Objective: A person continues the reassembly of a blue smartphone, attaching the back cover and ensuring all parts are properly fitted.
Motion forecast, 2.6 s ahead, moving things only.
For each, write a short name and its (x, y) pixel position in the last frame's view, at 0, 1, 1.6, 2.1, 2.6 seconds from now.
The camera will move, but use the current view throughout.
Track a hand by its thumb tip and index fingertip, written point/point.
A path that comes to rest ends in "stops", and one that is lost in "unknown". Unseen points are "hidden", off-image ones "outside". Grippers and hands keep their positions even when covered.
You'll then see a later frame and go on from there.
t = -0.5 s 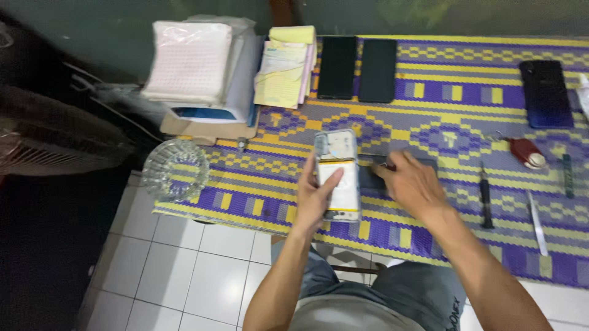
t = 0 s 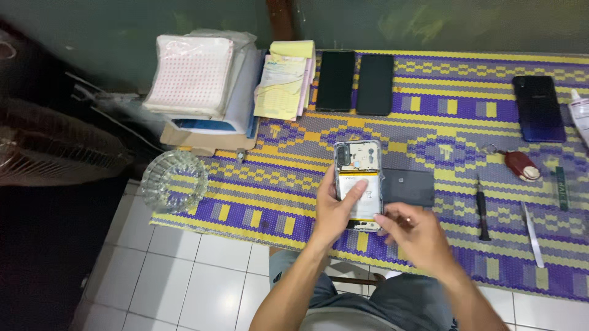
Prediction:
blue smartphone with exposed battery: (359, 185) (409, 212) (414, 189) (411, 187) (405, 197)
left hand: (364, 186)/(356, 168) (393, 224)/(429, 210) (407, 234)/(412, 181) (408, 232)/(407, 176) (380, 174)/(419, 190)
right hand: (379, 224)/(378, 222) (454, 196)/(439, 192) (419, 210)/(405, 213) (397, 213)/(403, 208) (374, 233)/(394, 214)

